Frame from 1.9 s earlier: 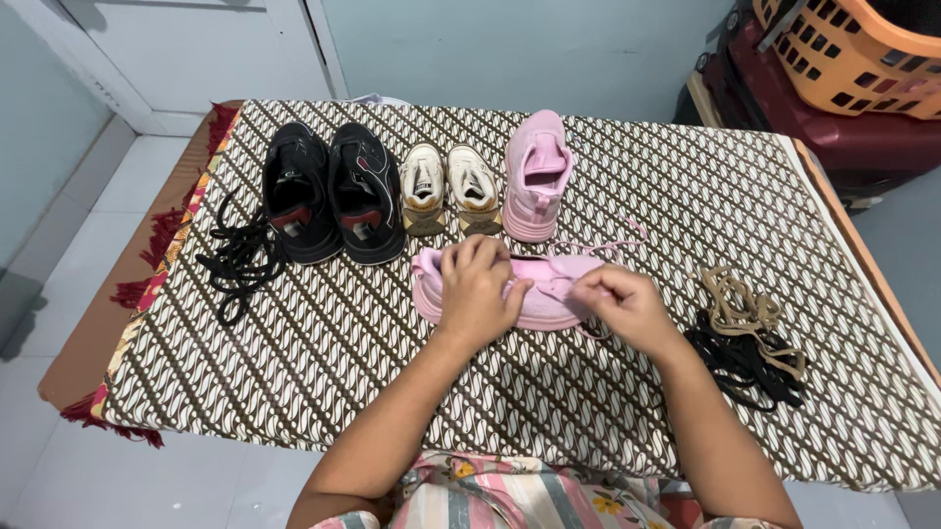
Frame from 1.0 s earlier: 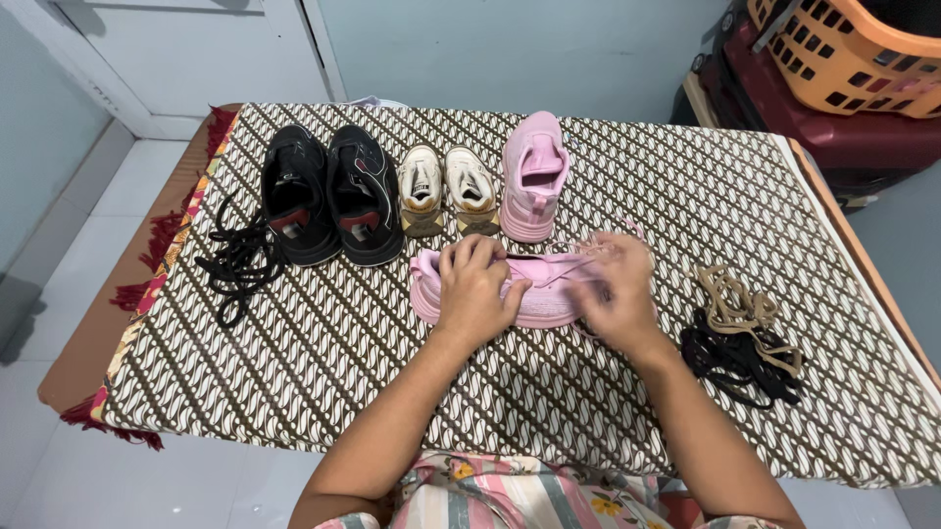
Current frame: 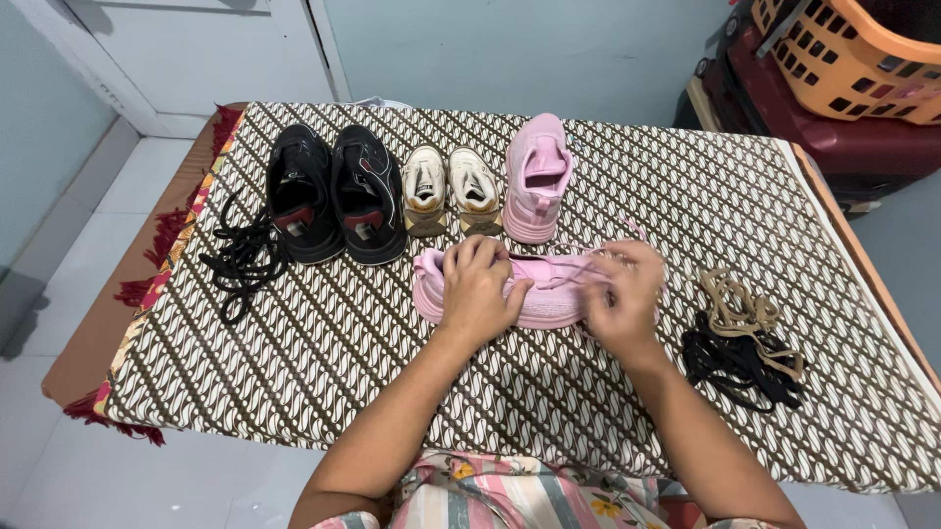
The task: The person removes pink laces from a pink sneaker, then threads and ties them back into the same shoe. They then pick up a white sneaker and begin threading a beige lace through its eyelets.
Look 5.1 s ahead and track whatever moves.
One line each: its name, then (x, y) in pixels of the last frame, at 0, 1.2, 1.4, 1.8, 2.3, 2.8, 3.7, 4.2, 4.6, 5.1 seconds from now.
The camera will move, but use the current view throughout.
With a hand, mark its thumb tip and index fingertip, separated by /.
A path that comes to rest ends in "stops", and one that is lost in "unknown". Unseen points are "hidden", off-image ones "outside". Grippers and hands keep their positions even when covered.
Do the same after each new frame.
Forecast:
pink sneaker: (523, 291) (525, 290) (526, 290) (529, 287) (525, 287) (517, 296) (513, 299) (504, 293) stops
pink shoelace: (591, 273) (620, 291) (626, 294) (626, 290) (613, 277) (576, 281) (583, 271) (409, 214) (388, 201) (442, 230)
left hand: (527, 284)/(508, 277) (534, 291)/(519, 278) (533, 292)/(519, 280) (531, 287)/(519, 277) (530, 289)/(517, 282) (528, 304)/(516, 290) (559, 264)/(547, 266) (342, 107)/(343, 125) (487, 242)/(474, 223) (530, 303)/(518, 289)
right hand: (585, 275)/(592, 262) (553, 297)/(558, 274) (542, 300)/(545, 280) (550, 294)/(549, 286) (603, 268)/(603, 265) (571, 292)/(574, 287) (606, 277)/(596, 271) (567, 289)/(561, 282) (556, 292)/(541, 284) (554, 296)/(553, 291)

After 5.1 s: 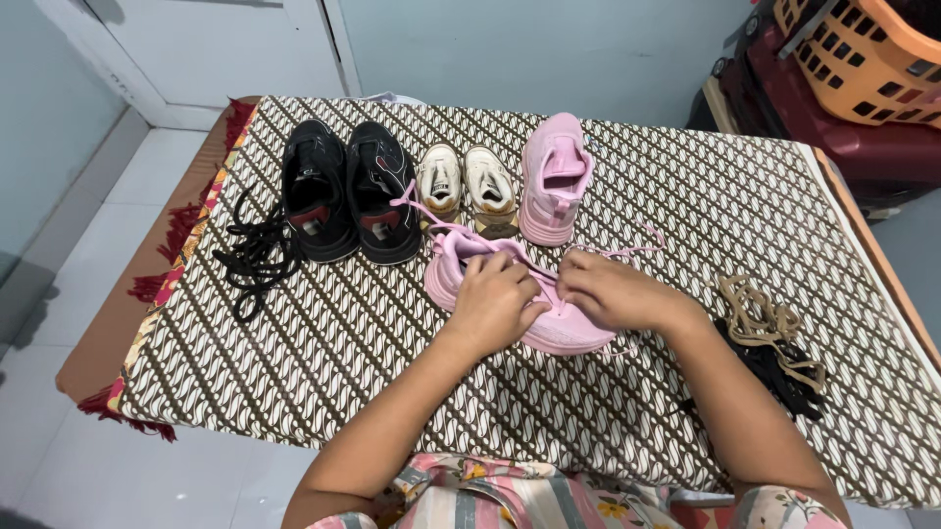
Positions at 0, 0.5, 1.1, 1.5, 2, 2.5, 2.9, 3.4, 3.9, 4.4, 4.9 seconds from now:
pink shoelace: (456, 232) (612, 285) (640, 301) (598, 288) (602, 310) (594, 311) (647, 293) (582, 313) (575, 307) (595, 302) (590, 291)
left hand: (544, 308)/(533, 293) (534, 303)/(525, 295) (532, 299)/(520, 289) (538, 286)/(528, 284) (479, 235)/(488, 252) (539, 320)/(540, 293) (536, 316)/(527, 289) (540, 308)/(526, 288) (540, 310)/(527, 287) (541, 311)/(524, 286) (556, 301)/(549, 275)
right hand: (569, 301)/(568, 296) (653, 240)/(640, 254) (686, 223)/(688, 238) (563, 321)/(576, 315) (571, 327)/(582, 325) (594, 310)/(596, 317) (725, 236)/(706, 259) (552, 325)/(570, 320) (553, 312)/(552, 300) (567, 302)/(564, 305) (571, 280)/(568, 283)

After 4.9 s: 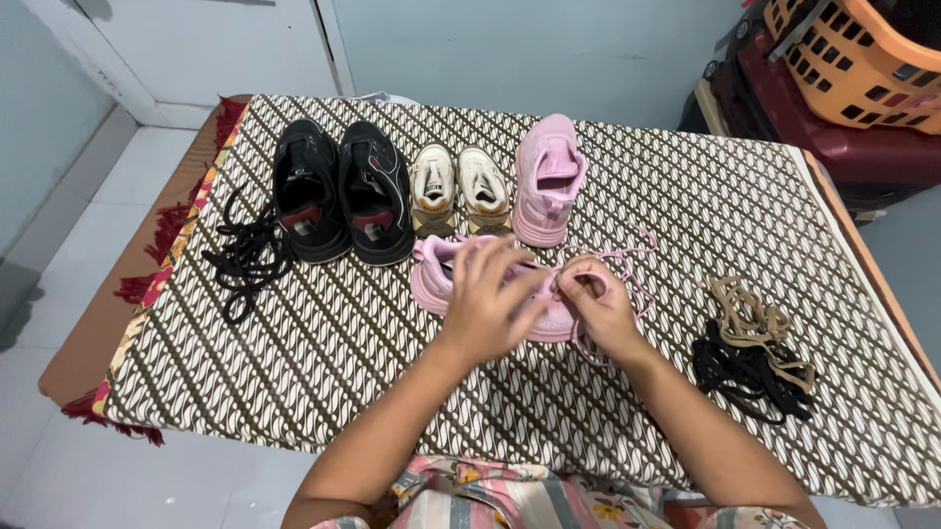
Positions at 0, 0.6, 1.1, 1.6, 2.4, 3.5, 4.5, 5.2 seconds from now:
pink sneaker: (500, 291) (500, 291) (500, 291) (517, 292) (525, 303) stops
pink shoelace: (582, 291) (589, 296) (590, 297) (595, 297) (606, 338) (625, 274) (634, 266) (636, 269)
left hand: (548, 301)/(542, 275) (613, 439)/(615, 425) (546, 306)/(545, 297) (535, 307)/(522, 292) (543, 317)/(523, 305) (544, 312)/(517, 302) (540, 280)/(544, 282) (539, 286)/(547, 281)
right hand: (564, 280)/(561, 284) (565, 284)/(562, 286) (557, 297)/(556, 289) (558, 315)/(550, 306) (569, 285)/(572, 282) (598, 271)/(600, 271) (567, 278)/(563, 280) (570, 286)/(570, 287)

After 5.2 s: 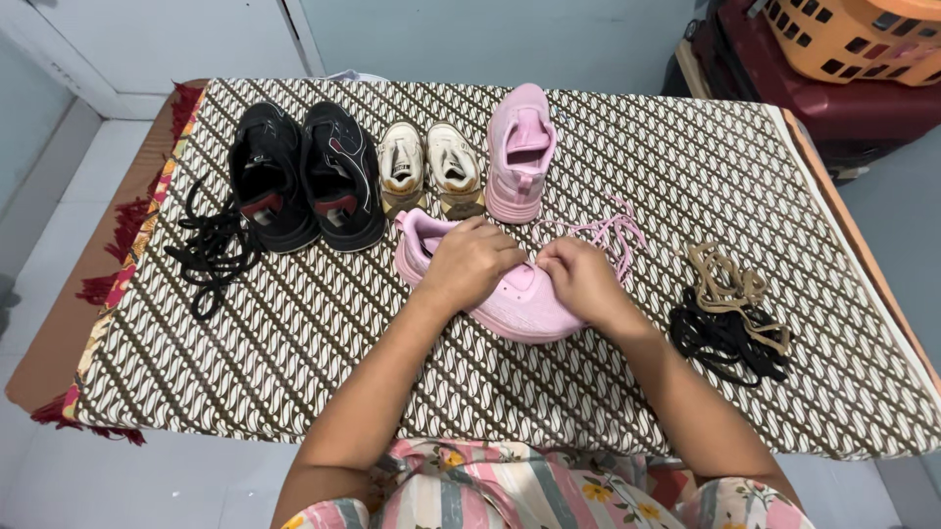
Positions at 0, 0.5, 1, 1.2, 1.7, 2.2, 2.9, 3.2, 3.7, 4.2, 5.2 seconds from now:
pink sneaker: (503, 285) (502, 286) (501, 289) (495, 279) (477, 284) (474, 282) (482, 294) (485, 294) (484, 293) (486, 304) (604, 160)
pink shoelace: (609, 241) (609, 239) (609, 242) (612, 243) (601, 269) (598, 272) (604, 278) (602, 282) (616, 309) (701, 180) (689, 201)
left hand: (510, 265)/(518, 259) (508, 266)/(513, 262) (505, 265)/(512, 259) (532, 294)/(515, 270) (511, 323)/(490, 305) (504, 322)/(491, 305) (495, 290)/(481, 282) (481, 277)/(470, 268) (440, 232)/(472, 203) (467, 235)/(485, 231) (564, 178)/(555, 183)
right hand: (543, 262)/(543, 263) (545, 272)/(541, 270) (540, 266)/(542, 267) (542, 271)/(539, 274) (512, 307)/(511, 307) (517, 293)/(516, 293) (600, 258)/(614, 229) (574, 289)/(581, 241) (614, 314)/(604, 304) (705, 173)/(709, 153) (633, 165)/(607, 166)

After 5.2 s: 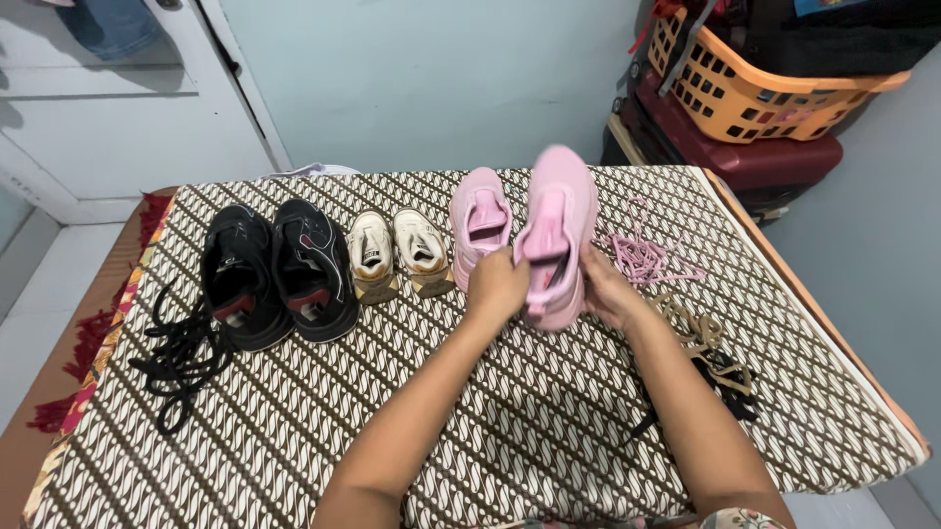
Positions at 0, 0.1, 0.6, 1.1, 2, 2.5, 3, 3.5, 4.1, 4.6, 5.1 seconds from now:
pink sneaker: (557, 238) (557, 221) (540, 222) (548, 227) (538, 231) stops
pair of black sneakers: (278, 273) (278, 273) (278, 273) (278, 273) (266, 283) (261, 281) (271, 334) (307, 372) (272, 283) (274, 276) (277, 288)
small white sneaker: (370, 256) (370, 256) (370, 256) (370, 256) (370, 256) (370, 256) (370, 256) (370, 256) (370, 256) (374, 273) (483, 384)
small white sneaker: (422, 251) (422, 251) (422, 251) (422, 251) (422, 251) (422, 251) (422, 251) (422, 251) (422, 251) (421, 264) (541, 378)
left hand: (524, 258)/(516, 262) (532, 241)/(524, 245) (545, 287)/(531, 244) (515, 292)/(499, 241) (326, 334)/(278, 301) (324, 323)/(266, 312) (323, 356)/(248, 360) (326, 460)/(238, 437) (326, 297)/(269, 313) (321, 295)/(274, 300) (420, 348)/(399, 347)
right hand: (584, 242)/(561, 241) (583, 238)/(558, 227) (575, 242)/(565, 234) (528, 265)/(556, 223) (510, 305)/(501, 283) (508, 302)/(501, 286) (509, 299)/(503, 279) (508, 306)/(499, 289) (393, 317)/(393, 278) (382, 323)/(390, 292) (508, 448)/(516, 422)

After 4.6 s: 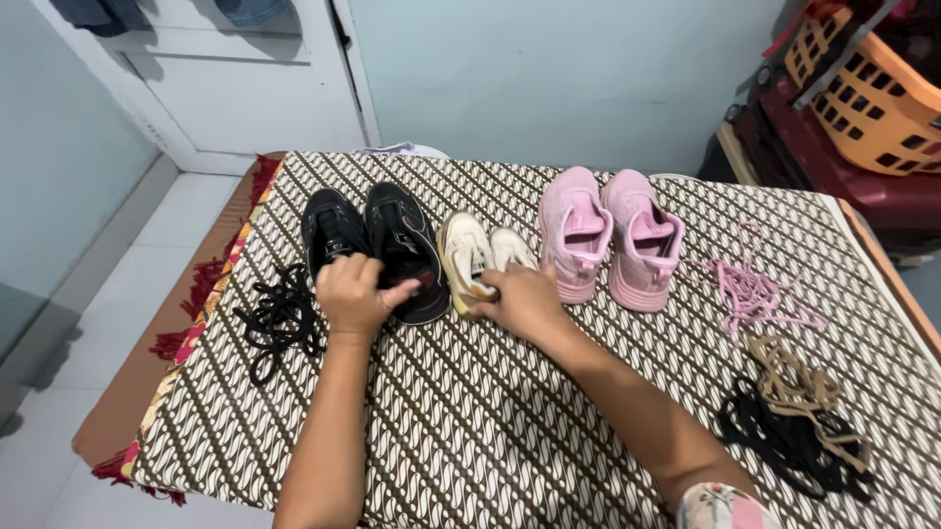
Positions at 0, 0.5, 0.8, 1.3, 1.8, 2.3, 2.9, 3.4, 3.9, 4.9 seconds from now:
small white sneaker: (468, 262) (570, 395) (567, 416) (575, 430) (567, 420) (550, 401) (558, 402) (563, 402) (561, 416) (561, 416)
small white sneaker: (513, 259) (631, 399) (623, 435) (630, 454) (625, 419) (624, 396) (638, 399) (650, 407) stops
beige shoelace: (797, 385) (797, 385) (797, 385) (797, 385) (797, 385) (797, 385) (797, 385) (774, 370) (823, 367) (654, 313)
left hand: (420, 277)/(376, 274) (515, 348)/(494, 343) (577, 420)/(567, 413) (583, 451)/(577, 428) (560, 405)/(566, 391) (549, 393)/(553, 384) (549, 406)/(559, 403) (571, 395)/(567, 387) (635, 359)/(637, 328) (505, 321)/(508, 319)
right hand: (471, 313)/(482, 283) (590, 466)/(600, 440) (641, 470)/(638, 451) (631, 476)/(630, 419) (652, 403)/(650, 390) (627, 409)/(617, 392) (666, 411)/(659, 401) (788, 371)/(808, 366) (879, 322)/(856, 318) (817, 317)/(804, 315)

